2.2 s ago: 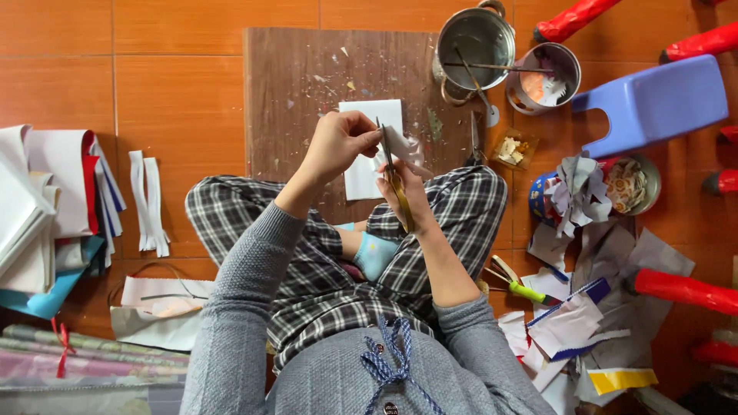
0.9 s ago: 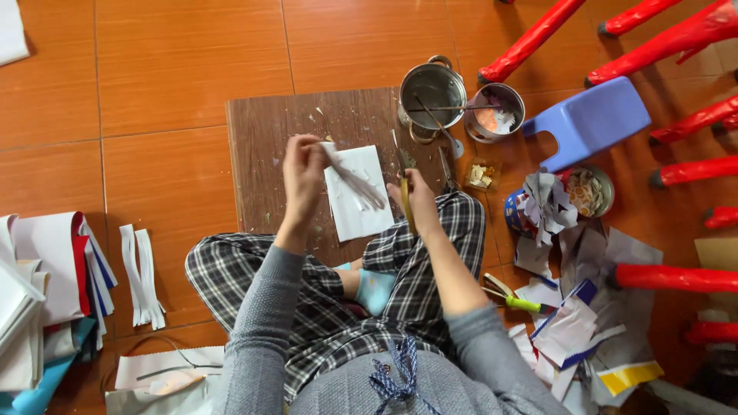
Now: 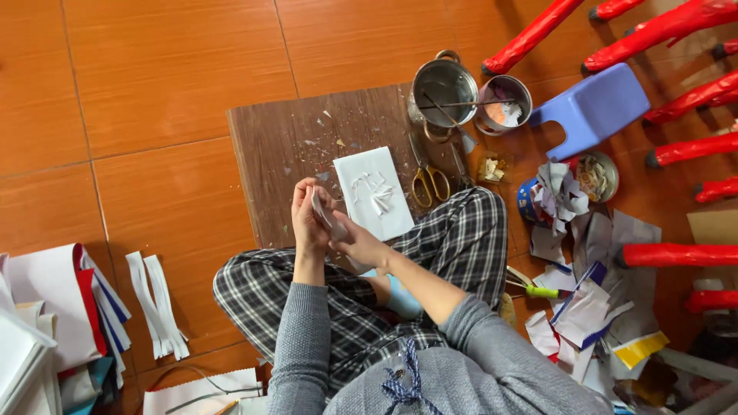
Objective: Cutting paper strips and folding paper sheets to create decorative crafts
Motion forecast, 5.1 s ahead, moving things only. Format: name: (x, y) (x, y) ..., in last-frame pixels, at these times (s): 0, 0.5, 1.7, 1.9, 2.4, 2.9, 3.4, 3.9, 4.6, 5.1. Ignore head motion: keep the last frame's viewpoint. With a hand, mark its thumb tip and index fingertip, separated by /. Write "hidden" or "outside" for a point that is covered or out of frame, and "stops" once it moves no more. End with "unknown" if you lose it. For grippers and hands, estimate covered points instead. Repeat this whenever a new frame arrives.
white paper cutout with jagged edges: (332, 224) (342, 209) (345, 219) (351, 208) (349, 207) (366, 184) (385, 166) (368, 188) (209, 164) (248, 205)
left hand: (309, 186)/(313, 179) (338, 202)/(339, 182) (358, 212)/(354, 220) (360, 215)/(358, 215) (356, 206)/(355, 207) (353, 211)/(345, 222) (340, 203)/(338, 200) (353, 218)/(320, 173) (244, 216)/(231, 201) (254, 241)/(247, 232)
right hand: (323, 250)/(325, 213) (338, 234)/(338, 212) (348, 186)/(351, 184) (356, 173)/(360, 171) (345, 185)/(348, 186) (380, 152)/(382, 156) (431, 125)/(431, 130) (387, 169)/(387, 169) (378, 155)/(373, 147) (375, 203)/(377, 203)

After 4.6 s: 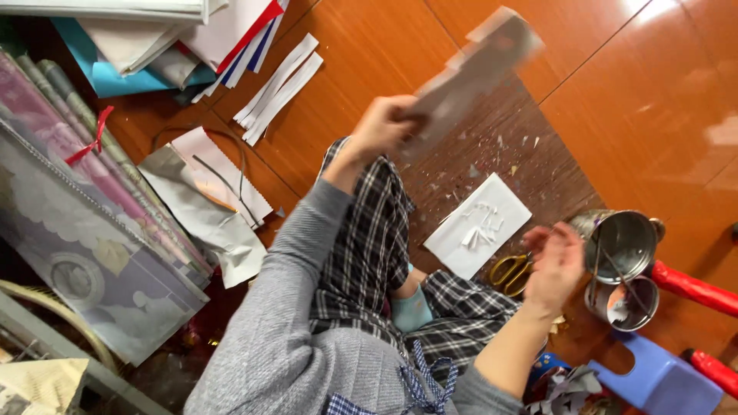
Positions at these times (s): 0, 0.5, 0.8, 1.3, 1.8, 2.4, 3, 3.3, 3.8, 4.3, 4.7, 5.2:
white paper cutout with jagged edges: (467, 81) (441, 137) (473, 221) (464, 241) (470, 215) (303, 117) (294, 105) (330, 91) (316, 99) stops
folded white paper holding clippings: (477, 226) (477, 226) (477, 226) (477, 226) (477, 226) (477, 226) (477, 226) (474, 228) (466, 217) (468, 212) (509, 211) (601, 372)
left hand: (423, 137)/(433, 118) (410, 163)/(418, 153) (450, 227)/(464, 224) (449, 234)/(461, 231) (438, 212)/(465, 210) (293, 134)/(290, 138) (291, 126)/(282, 121) (346, 118)/(345, 101) (448, 211)/(441, 195) (449, 212)/(459, 196) (474, 209)/(483, 198) (459, 238)/(461, 228)
right hand: (558, 236)/(560, 225) (489, 246)/(490, 247) (545, 283)/(577, 261) (531, 283)/(534, 284) (527, 272)/(547, 266) (469, 262)/(472, 253) (465, 275)/(467, 263) (482, 257)/(486, 257) (475, 251)/(484, 252) (472, 245)/(480, 240) (497, 265)/(504, 254) (554, 394)/(564, 393)

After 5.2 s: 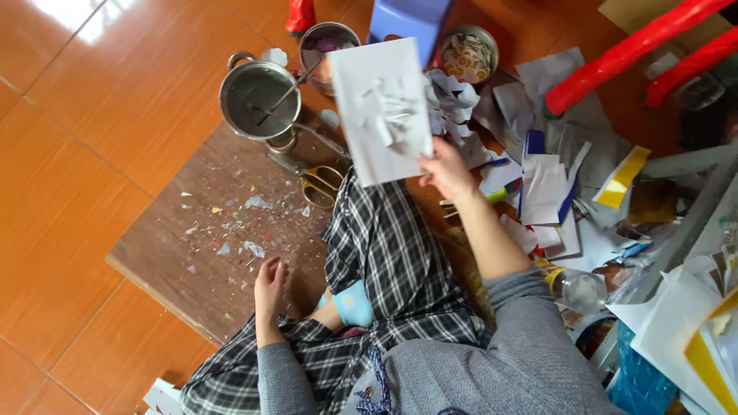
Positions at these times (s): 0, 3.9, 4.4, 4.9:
left hand: (283, 263)/(278, 255) outside outside outside

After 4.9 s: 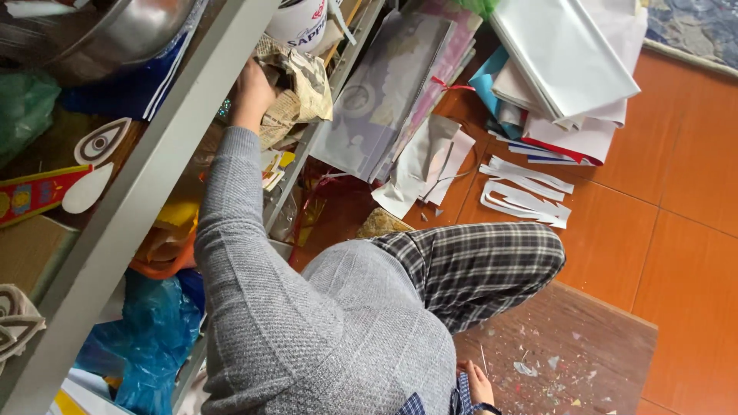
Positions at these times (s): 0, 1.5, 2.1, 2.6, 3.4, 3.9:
holographic silver paper sheet: (224, 108) (237, 106) (598, 234) (522, 380) (530, 404) (524, 395)
left hand: (271, 87)/(249, 55) (287, 78)/(281, 62) (559, 206)/(583, 192) (534, 361)/(548, 362) (518, 367)/(526, 367) (525, 353)/(526, 351)

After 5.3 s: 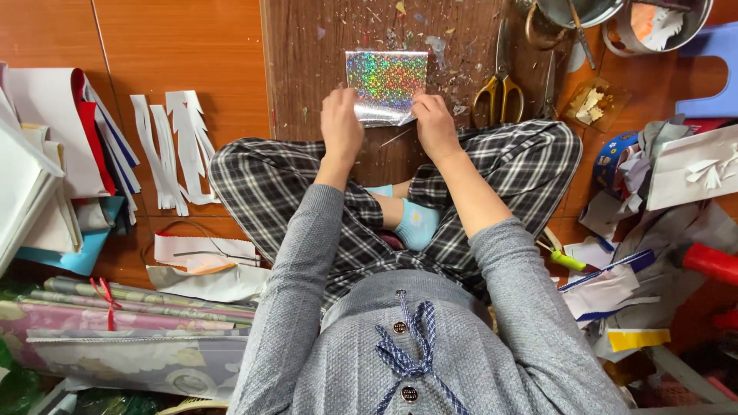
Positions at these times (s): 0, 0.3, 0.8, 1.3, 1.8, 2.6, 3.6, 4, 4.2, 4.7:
left hand: (349, 114)/(357, 99) (374, 128)/(382, 112) (344, 115)/(354, 113) (350, 95)/(341, 89) (367, 107)/(367, 109) (346, 119)/(357, 96) (365, 99)/(362, 99) (361, 94)/(359, 101) (361, 94)/(360, 101) (361, 94)/(354, 98)
right hand: (417, 111)/(415, 114) (420, 112)/(418, 112) (423, 111)/(419, 113) (444, 90)/(436, 75) (417, 102)/(429, 110) (403, 113)/(400, 112) (412, 93)/(416, 94) (417, 87)/(426, 92) (420, 89)/(430, 79) (418, 91)/(423, 87)

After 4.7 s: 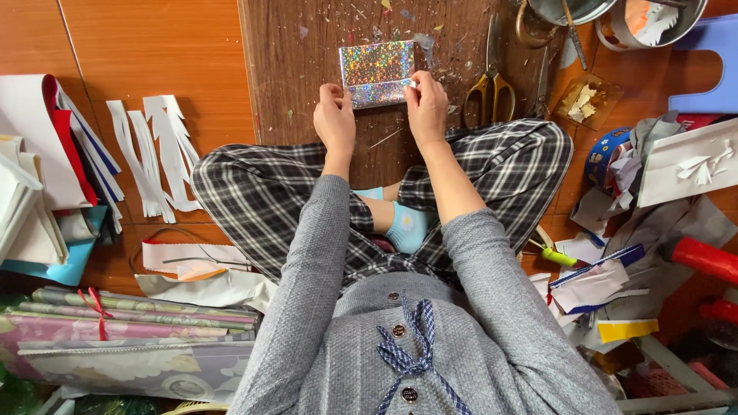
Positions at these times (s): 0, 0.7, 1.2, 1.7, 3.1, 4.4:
right hand: (407, 89)/(412, 84) (408, 88)/(412, 90) (409, 88)/(416, 86) (408, 88)/(417, 89) (401, 107)/(393, 104) (401, 80)/(403, 83)

